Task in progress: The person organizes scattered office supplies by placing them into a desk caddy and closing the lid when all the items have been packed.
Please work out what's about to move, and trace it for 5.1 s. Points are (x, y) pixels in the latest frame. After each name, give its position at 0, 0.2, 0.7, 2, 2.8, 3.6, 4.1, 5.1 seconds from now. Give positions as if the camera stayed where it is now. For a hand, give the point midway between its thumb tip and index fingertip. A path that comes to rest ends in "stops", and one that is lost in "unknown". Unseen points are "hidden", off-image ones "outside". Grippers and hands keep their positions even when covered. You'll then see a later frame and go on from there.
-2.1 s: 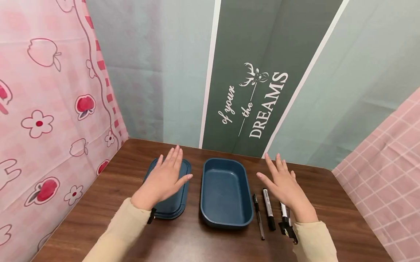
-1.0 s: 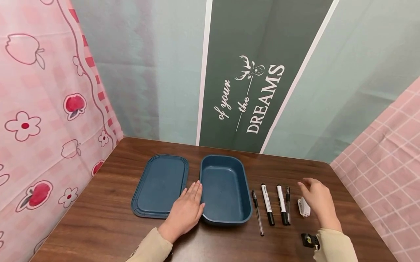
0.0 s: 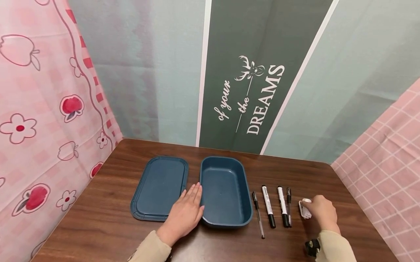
small white stapler: (304, 209) (305, 209) (306, 209) (303, 206) (300, 191) (282, 180) (265, 175) (234, 173)
right hand: (314, 209) (315, 209) (317, 210) (314, 205) (311, 189) (292, 177) (273, 170) (241, 168)

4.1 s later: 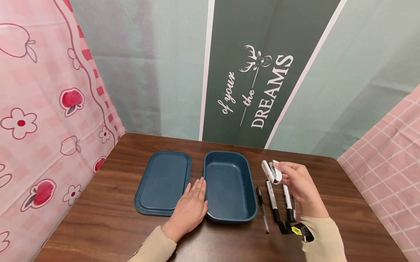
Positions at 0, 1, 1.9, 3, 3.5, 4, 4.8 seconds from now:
small white stapler: (271, 172) (239, 169) (221, 173) (213, 184) stops
right hand: (280, 167) (245, 164) (225, 172) (215, 181) (215, 181) (215, 180) (232, 168)

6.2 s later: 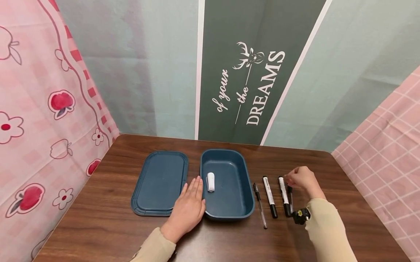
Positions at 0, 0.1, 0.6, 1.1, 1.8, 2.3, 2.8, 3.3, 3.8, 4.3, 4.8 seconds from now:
right hand: (296, 181) (299, 184) (298, 190) (299, 190) (299, 191) (299, 192) (299, 193) (300, 194) (299, 192) (301, 190) (307, 190)

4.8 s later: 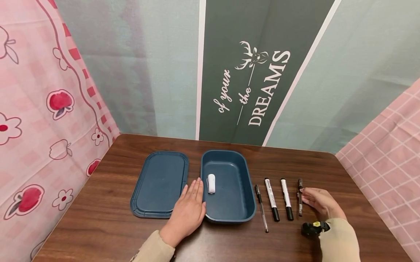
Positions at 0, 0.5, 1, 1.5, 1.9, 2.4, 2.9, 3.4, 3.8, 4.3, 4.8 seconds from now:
clear pen with black cap: (300, 197) (304, 196) (305, 195) (301, 187) (289, 183) (273, 170) (250, 167) (231, 174) (225, 182) (221, 191) (218, 194)
right hand: (309, 193) (314, 192) (315, 191) (309, 183) (296, 178) (278, 163) (252, 162) (233, 170) (227, 178) (225, 184) (222, 185)

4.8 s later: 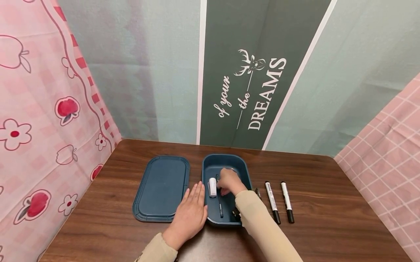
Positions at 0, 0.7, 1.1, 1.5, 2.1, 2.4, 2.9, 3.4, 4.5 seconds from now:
right hand: (223, 188) (225, 187) (227, 183) (229, 173) (241, 161) (260, 164) (279, 176) (293, 189) (291, 195)

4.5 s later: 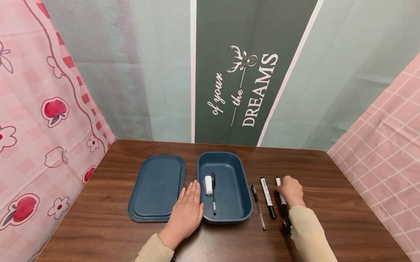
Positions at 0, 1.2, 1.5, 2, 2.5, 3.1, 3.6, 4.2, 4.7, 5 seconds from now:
white marker with black cap: (282, 196) (283, 197) (283, 197) (285, 197) (290, 195) (290, 188) (284, 182) (266, 176) (247, 174) (239, 173)
right hand: (286, 191) (288, 194) (288, 193) (290, 192) (298, 187) (297, 181) (290, 175) (271, 169) (251, 167) (242, 167)

